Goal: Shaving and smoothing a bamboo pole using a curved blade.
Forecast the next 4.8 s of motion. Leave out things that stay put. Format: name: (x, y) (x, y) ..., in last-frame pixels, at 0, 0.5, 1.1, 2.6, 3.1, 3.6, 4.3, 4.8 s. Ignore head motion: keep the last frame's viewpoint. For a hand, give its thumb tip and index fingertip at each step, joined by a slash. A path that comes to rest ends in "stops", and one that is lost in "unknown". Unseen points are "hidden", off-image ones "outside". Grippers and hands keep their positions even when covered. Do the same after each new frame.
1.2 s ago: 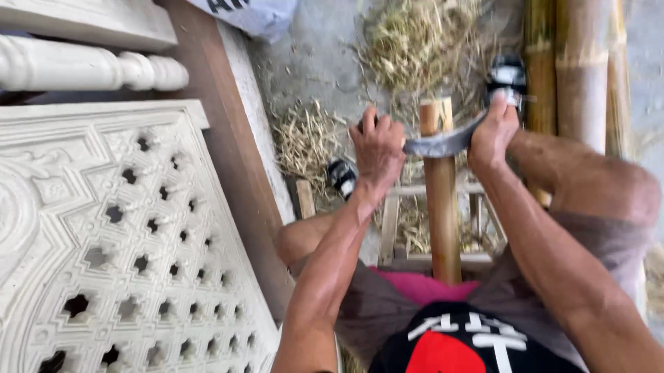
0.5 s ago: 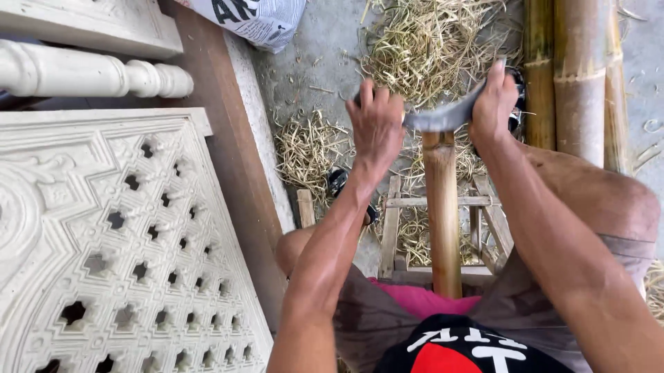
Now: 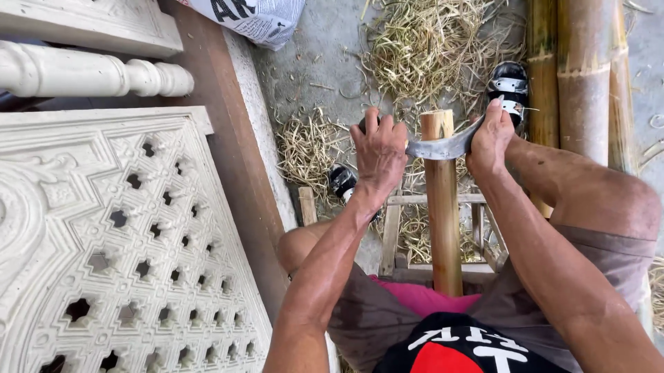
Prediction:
curved steel blade with dark handle: (436, 149) (431, 138) (431, 136) (423, 159) (405, 276) (435, 279) (438, 246) (436, 234)
left hand: (398, 132)/(396, 134) (392, 134)/(391, 128) (391, 136)/(388, 131) (404, 165)/(394, 166) (402, 284)/(397, 293) (427, 305)/(417, 289) (449, 279)/(412, 283) (447, 275)/(407, 269)
right hand: (500, 96)/(483, 109) (500, 77)/(486, 91) (495, 67)/(487, 88) (479, 68)/(468, 88) (408, 240)/(425, 233) (453, 234)/(455, 235) (457, 195)/(452, 207) (456, 179)/(450, 190)

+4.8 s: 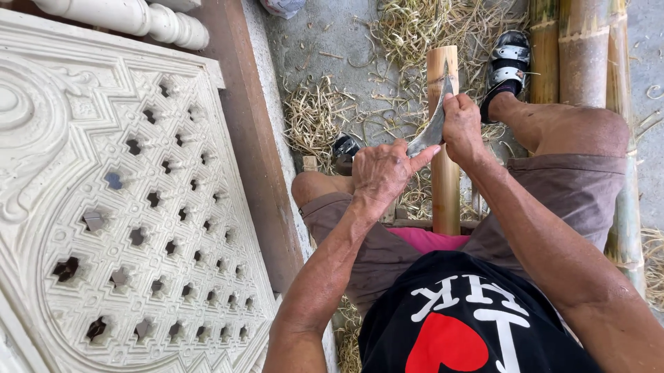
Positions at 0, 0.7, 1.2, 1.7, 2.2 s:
curved steel blade with dark handle: (427, 137) (423, 140) (424, 122) (425, 135) (426, 126)
left hand: (437, 154)/(401, 160) (431, 155)/(402, 160) (429, 142)/(399, 145) (432, 152)/(397, 153) (432, 140)/(401, 143)

